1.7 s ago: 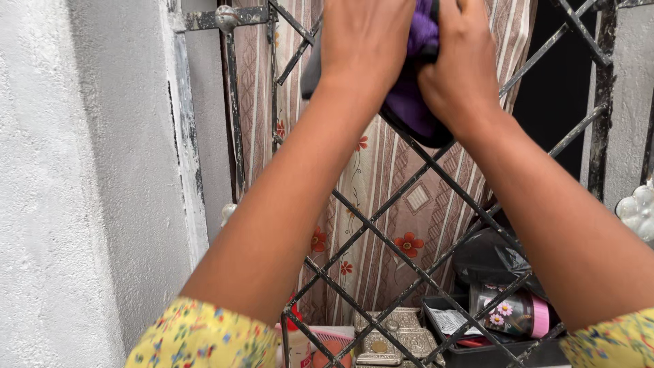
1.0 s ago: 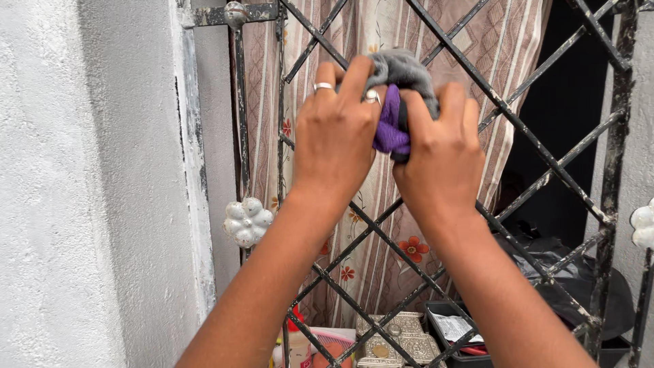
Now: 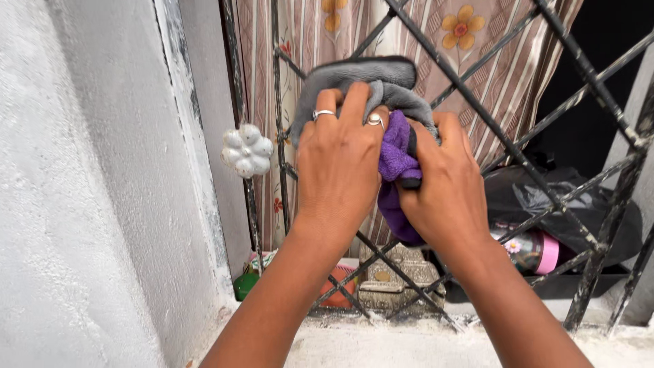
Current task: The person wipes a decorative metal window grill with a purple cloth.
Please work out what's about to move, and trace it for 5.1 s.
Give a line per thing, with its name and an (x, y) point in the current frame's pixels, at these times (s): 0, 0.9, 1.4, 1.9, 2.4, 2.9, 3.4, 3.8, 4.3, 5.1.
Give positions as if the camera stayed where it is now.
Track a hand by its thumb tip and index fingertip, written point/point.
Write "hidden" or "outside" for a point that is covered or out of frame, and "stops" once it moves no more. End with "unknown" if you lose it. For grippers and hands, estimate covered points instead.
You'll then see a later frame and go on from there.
purple and gray cloth: (386, 133) (458, 240) (358, 233) (382, 279) (363, 254) (361, 244) (385, 270) (365, 244) (392, 274) (404, 298)
left hand: (369, 141)/(385, 101) (452, 260)/(458, 239) (358, 244)/(359, 218) (377, 297)/(378, 272) (355, 264)/(359, 238) (351, 257)/(355, 230) (376, 287)/(379, 261) (358, 267)/(366, 233) (377, 286)/(385, 254) (382, 324)/(391, 272)
right hand: (405, 169)/(404, 115) (471, 281)/(476, 248) (376, 275)/(376, 236) (398, 325)/(397, 280) (378, 291)/(379, 249) (380, 285)/(377, 243) (399, 311)/(396, 267) (376, 286)/(379, 244) (410, 325)/(404, 272) (429, 347)/(409, 277)

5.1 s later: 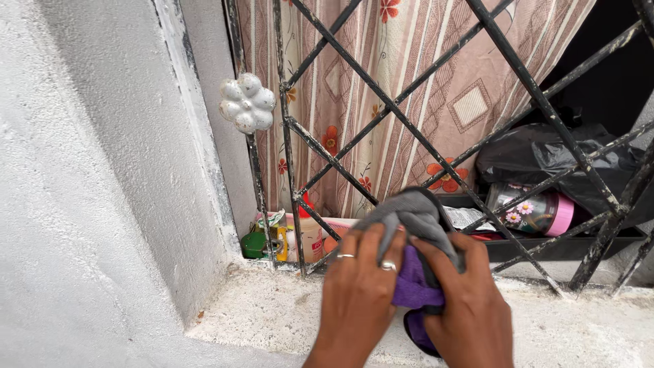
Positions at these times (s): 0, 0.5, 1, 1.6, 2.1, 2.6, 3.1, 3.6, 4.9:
purple and gray cloth: (412, 256) (408, 274) (410, 254) (431, 261) (428, 252) (447, 233) (438, 250) (483, 251) (521, 268)
left hand: (388, 281)/(399, 229) (391, 292)/(394, 260) (386, 264)/(392, 214) (400, 267)/(413, 215) (397, 260)/(413, 204) (416, 239)/(435, 175) (413, 255)/(430, 205) (462, 247)/(476, 202) (498, 265)/(512, 222)
right hand: (435, 304)/(418, 235) (437, 311)/(416, 254) (438, 285)/(420, 218) (457, 289)/(445, 217) (447, 271)/(426, 201) (461, 254)/(461, 183) (451, 280)/(442, 206) (496, 284)/(493, 217) (533, 300)/(534, 234)

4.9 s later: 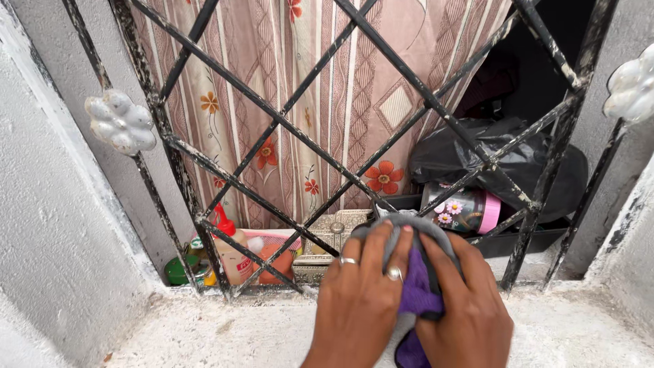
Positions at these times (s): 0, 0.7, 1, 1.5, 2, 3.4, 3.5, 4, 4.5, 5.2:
purple and gray cloth: (417, 278) (441, 279) (435, 277) (462, 301) (489, 312) (401, 313) (398, 313) (380, 321) (402, 311) (394, 308)
left hand: (393, 278)/(404, 232) (410, 279)/(414, 220) (407, 280)/(405, 246) (436, 298)/(438, 274) (357, 305)/(363, 253) (352, 241)/(328, 217) (348, 235)/(327, 215) (338, 233)/(331, 214) (391, 237)/(400, 223) (376, 245)/(390, 226)
right hand: (434, 308)/(429, 241) (455, 308)/(436, 220) (451, 310)/(421, 215) (487, 325)/(456, 245) (561, 287)/(569, 226) (482, 293)/(436, 247) (475, 295)/(431, 248) (382, 279)/(390, 253) (431, 231)/(437, 218) (409, 245)/(413, 229)

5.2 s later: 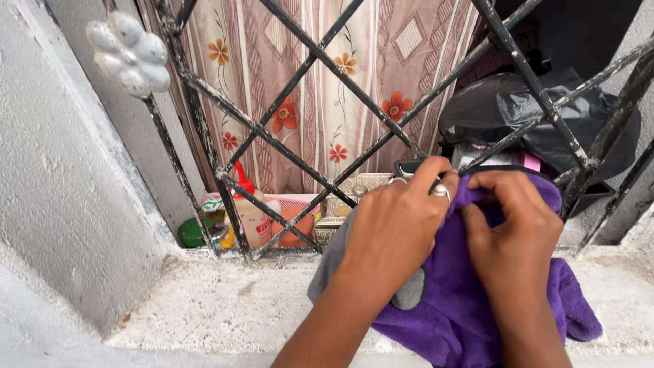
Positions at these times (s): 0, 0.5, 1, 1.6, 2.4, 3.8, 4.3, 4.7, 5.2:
purple and gray cloth: (450, 271) (453, 265) (444, 264) (461, 281) (474, 291) (507, 282) (486, 276) (491, 287) (482, 285)
left hand: (431, 202)/(448, 180) (418, 189)/(451, 151) (436, 212)/(455, 166) (473, 197)/(462, 207) (475, 237)/(477, 209) (608, 243)/(601, 209) (582, 266)/(566, 211) (579, 273)/(569, 209) (576, 254)/(558, 199)
right hand: (466, 203)/(475, 184) (478, 183)/(479, 177) (465, 198)/(467, 165) (492, 213)/(493, 173) (502, 223)/(497, 207) (627, 214)/outside (586, 216)/(592, 185) (612, 230)/(615, 196) (596, 217)/(594, 196)

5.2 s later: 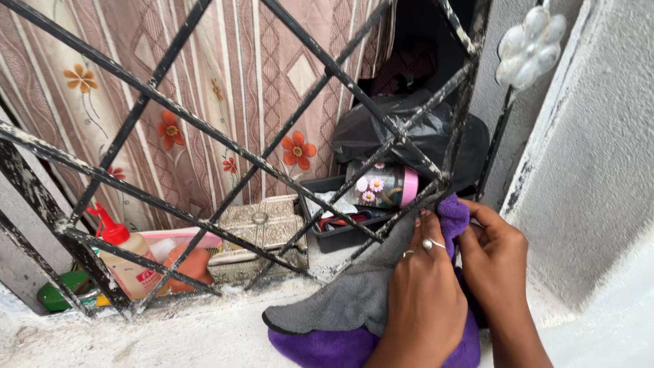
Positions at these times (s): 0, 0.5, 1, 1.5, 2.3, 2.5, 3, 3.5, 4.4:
purple and gray cloth: (376, 298) (368, 298) (381, 307) (390, 301) (444, 270) (465, 244) (430, 277) (458, 227) (451, 262)
left hand: (440, 260)/(423, 213) (431, 245)/(423, 202) (439, 262)/(434, 233) (445, 239)/(437, 203) (519, 214)/(508, 163) (536, 169)/(512, 123) (488, 238)/(478, 194) (517, 179)/(506, 122) (515, 194)/(503, 142)
right hand: (457, 222)/(455, 204) (448, 213)/(450, 192) (459, 239)/(456, 224) (464, 213)/(462, 197) (554, 198)/(569, 172) (531, 162)/(560, 109) (494, 228)/(506, 195) (520, 159)/(536, 118) (519, 173)/(530, 146)

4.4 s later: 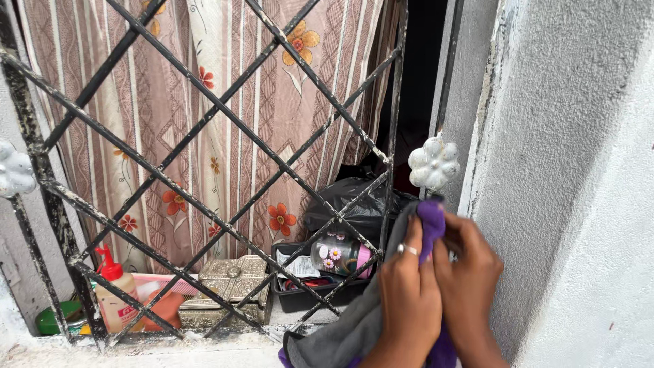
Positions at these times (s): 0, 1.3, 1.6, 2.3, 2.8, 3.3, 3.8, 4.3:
purple and gray cloth: (376, 307) (378, 302) (380, 311) (387, 294) (381, 317) (388, 297) (380, 312) (386, 300)
left hand: (421, 255)/(415, 215) (425, 243)/(412, 210) (426, 255)/(412, 225) (428, 233)/(418, 202) (428, 278)/(417, 251) (430, 238)/(421, 206) (423, 275)/(416, 247) (431, 248)/(421, 214)
right hand: (436, 240)/(442, 220) (436, 222)/(437, 203) (437, 232)/(437, 217) (443, 216)/(444, 201) (439, 263)/(440, 251) (442, 219)/(444, 208) (433, 262)/(437, 253) (441, 231)/(444, 222)

